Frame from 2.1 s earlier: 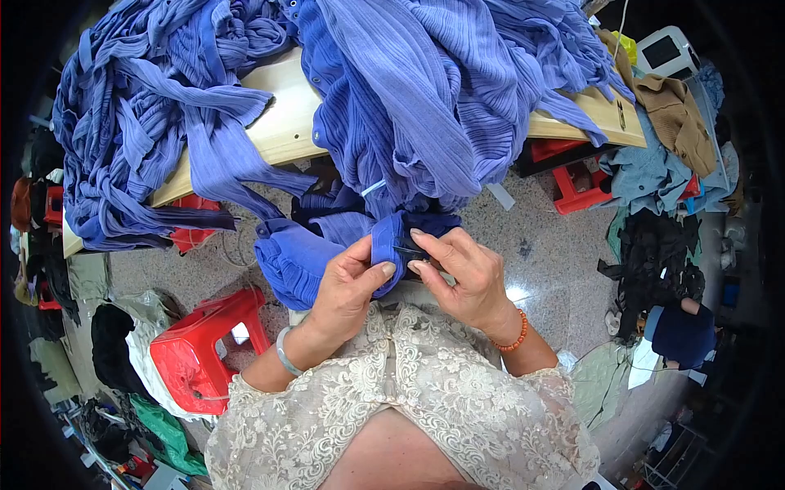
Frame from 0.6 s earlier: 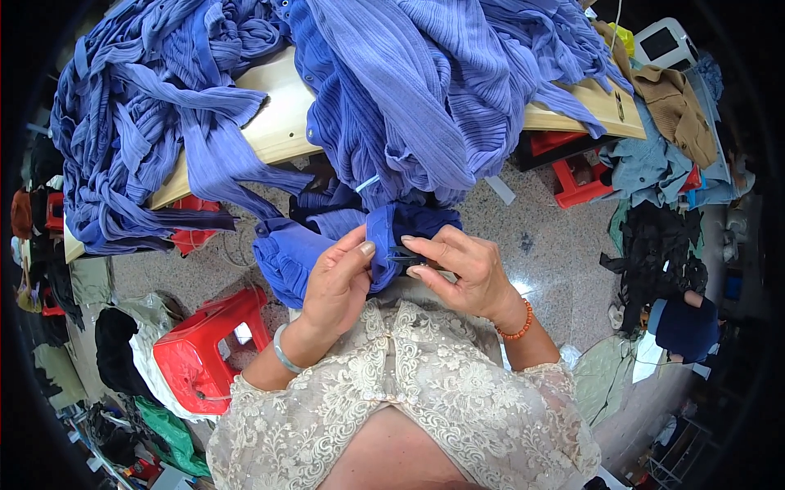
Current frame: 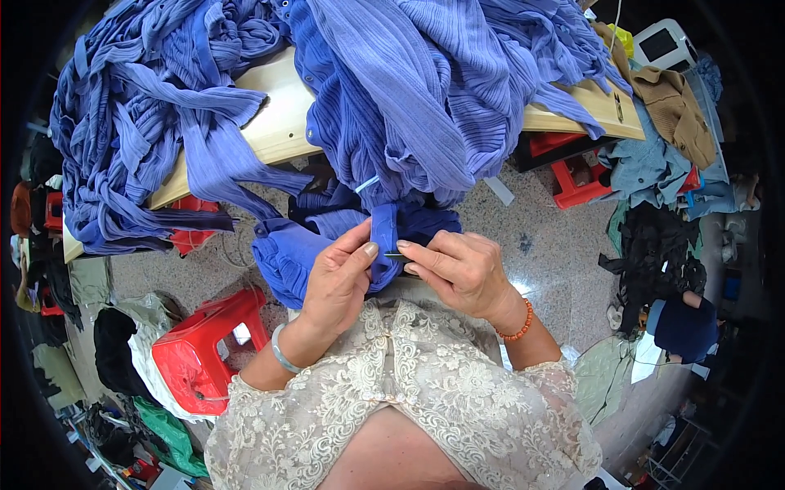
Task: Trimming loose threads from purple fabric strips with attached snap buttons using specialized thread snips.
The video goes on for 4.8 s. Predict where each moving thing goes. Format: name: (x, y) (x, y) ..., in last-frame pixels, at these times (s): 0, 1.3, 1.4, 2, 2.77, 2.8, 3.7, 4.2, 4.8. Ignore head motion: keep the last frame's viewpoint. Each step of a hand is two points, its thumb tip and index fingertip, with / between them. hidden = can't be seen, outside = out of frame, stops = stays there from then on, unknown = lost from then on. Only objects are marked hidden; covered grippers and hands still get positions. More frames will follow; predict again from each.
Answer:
purple ribbed garment: (381, 239) (389, 266) (389, 260) (374, 262) (366, 258) stops
black thread snips: (402, 257) (422, 258) (425, 253) (409, 262) (426, 243) (426, 243) (411, 258) stops
left hand: (371, 246)/(381, 218) (384, 260)/(394, 231) (381, 261)/(388, 232) (360, 261)/(372, 217) (344, 254)/(363, 207) (344, 254)/(363, 206) (349, 250)/(367, 205) stops
right hand: (416, 268)/(407, 246) (400, 271)/(396, 241) (404, 267)/(400, 256) (399, 266)/(392, 253) (407, 247)/(402, 240) (408, 246)/(404, 240) (392, 263)/(392, 252) (398, 276)/(403, 251) (397, 274)/(406, 257)

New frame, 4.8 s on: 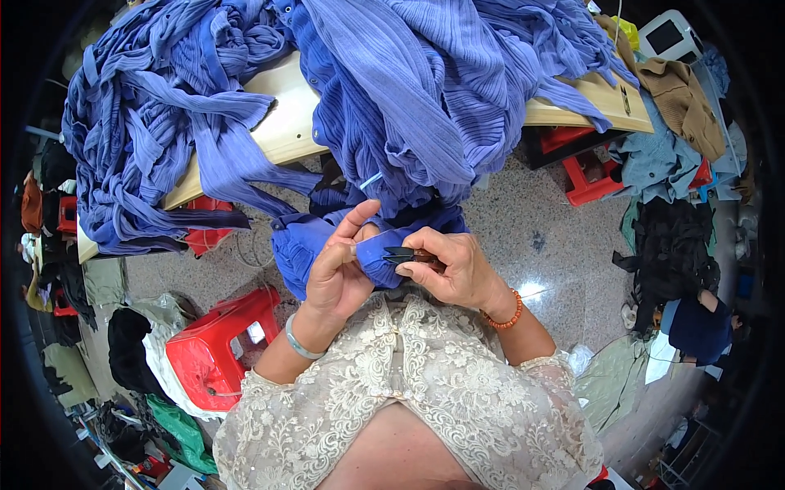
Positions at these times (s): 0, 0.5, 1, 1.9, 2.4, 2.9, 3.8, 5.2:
purple ribbed garment: (373, 255) (374, 252) (376, 248) (401, 242) (397, 245) (390, 238) (382, 229) (389, 232)
black thread snips: (413, 256) (417, 256) (414, 254) (466, 222) (465, 209) (444, 229) (416, 237) (420, 245)
left hand: (356, 245)/(376, 203) (362, 245)/(379, 200) (363, 242)/(381, 199) (389, 263)/(395, 250) (391, 280)/(392, 263) (374, 228)/(391, 231) (378, 238)/(392, 233) (382, 243)/(398, 227)
right hand: (402, 268)/(411, 252) (406, 267)/(412, 254) (404, 264)/(411, 252) (437, 230)/(444, 228) (436, 216)/(448, 210) (427, 235)/(426, 198) (414, 251)/(410, 217) (424, 256)/(420, 224)

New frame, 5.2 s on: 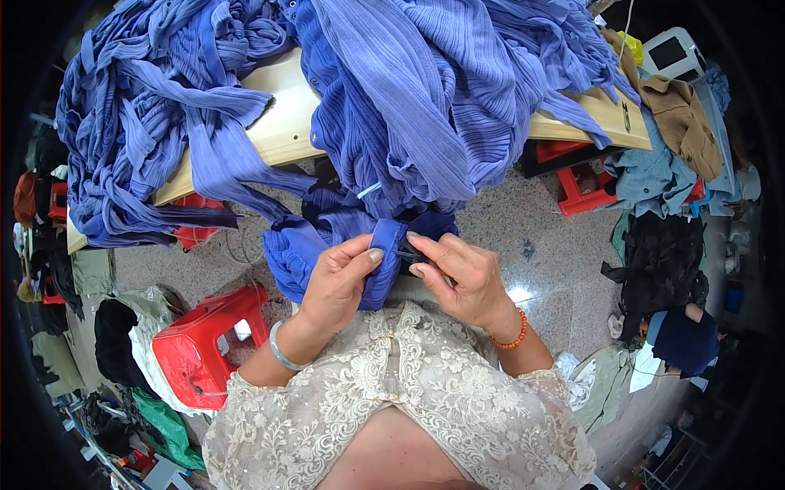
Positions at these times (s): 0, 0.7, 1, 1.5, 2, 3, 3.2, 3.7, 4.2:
black thread snips: (416, 257) (399, 279) (410, 257) (403, 263) (403, 262) (416, 248) (421, 261) (421, 258) (412, 260)
right hand: (419, 269)/(417, 237) (410, 288)/(399, 260) (417, 269)/(410, 238) (411, 274)/(406, 243) (412, 273)/(407, 242) (407, 253)/(408, 238) (412, 267)/(409, 254) (423, 274)/(419, 238) (421, 273)/(416, 241)

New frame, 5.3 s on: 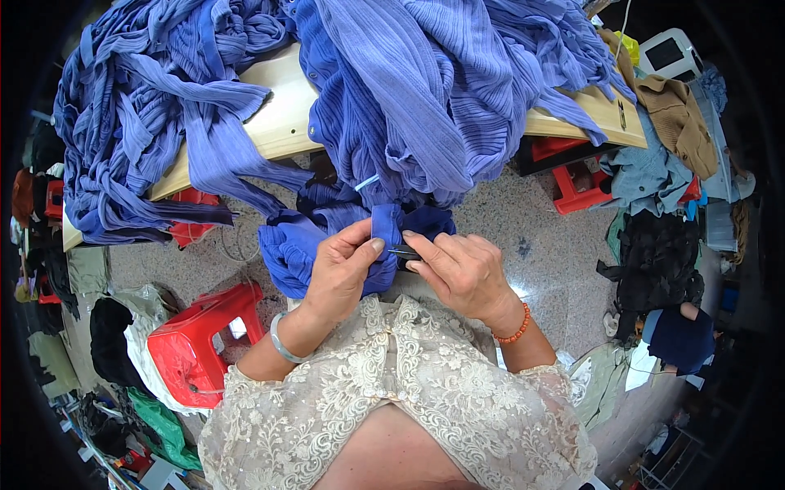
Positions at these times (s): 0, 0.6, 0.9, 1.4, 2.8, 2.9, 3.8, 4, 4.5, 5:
purple ribbed garment: (384, 230) (385, 230) (384, 231) (378, 226) (390, 253) (391, 253) (375, 243) (374, 244) (377, 244) (383, 244)
black thread snips: (407, 252) (407, 251) (414, 248) (412, 253) (480, 201) (475, 198) (411, 247) (410, 247) (412, 244) (416, 234)
left hand: (382, 244)/(394, 219) (382, 243)/(393, 219) (381, 243)/(393, 220) (379, 240)/(390, 214) (379, 270)/(394, 240) (382, 276)/(401, 259) (365, 249)/(389, 233) (364, 250)/(387, 232) (368, 250)/(389, 233) (374, 258)/(394, 237)
right hand: (417, 265)/(413, 236) (416, 262)/(413, 236) (421, 259)/(419, 234) (402, 256)/(409, 244) (450, 205)/(447, 210) (444, 204)/(443, 208) (413, 261)/(414, 229) (411, 262)/(414, 229) (413, 258)/(416, 225) (417, 245)/(421, 215)

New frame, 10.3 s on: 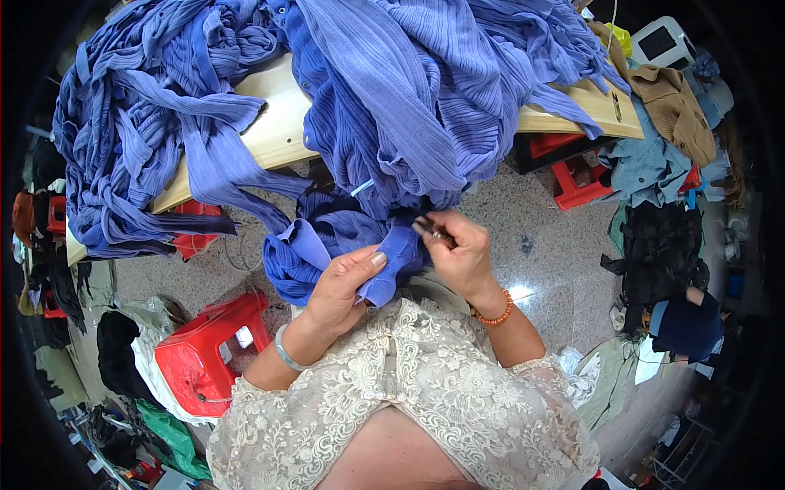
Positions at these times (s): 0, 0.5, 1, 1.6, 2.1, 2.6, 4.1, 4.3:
purple ribbed garment: (389, 249) (378, 249) (374, 242) stops
black thread snips: (435, 233) (428, 244) (431, 238) (413, 246) (415, 243) (402, 261) (409, 253) (400, 262)
left hand: (380, 253)/(399, 249) (381, 260)/(393, 244) (360, 247)/(377, 247) (369, 255)/(387, 242) stops
right hand: (424, 229)/(428, 219) (406, 252)/(412, 248) (413, 243)/(416, 214) (417, 259)/(416, 227) (418, 258)/(418, 227) (410, 272)/(406, 243) (412, 269)/(412, 241) (406, 274)/(405, 247)

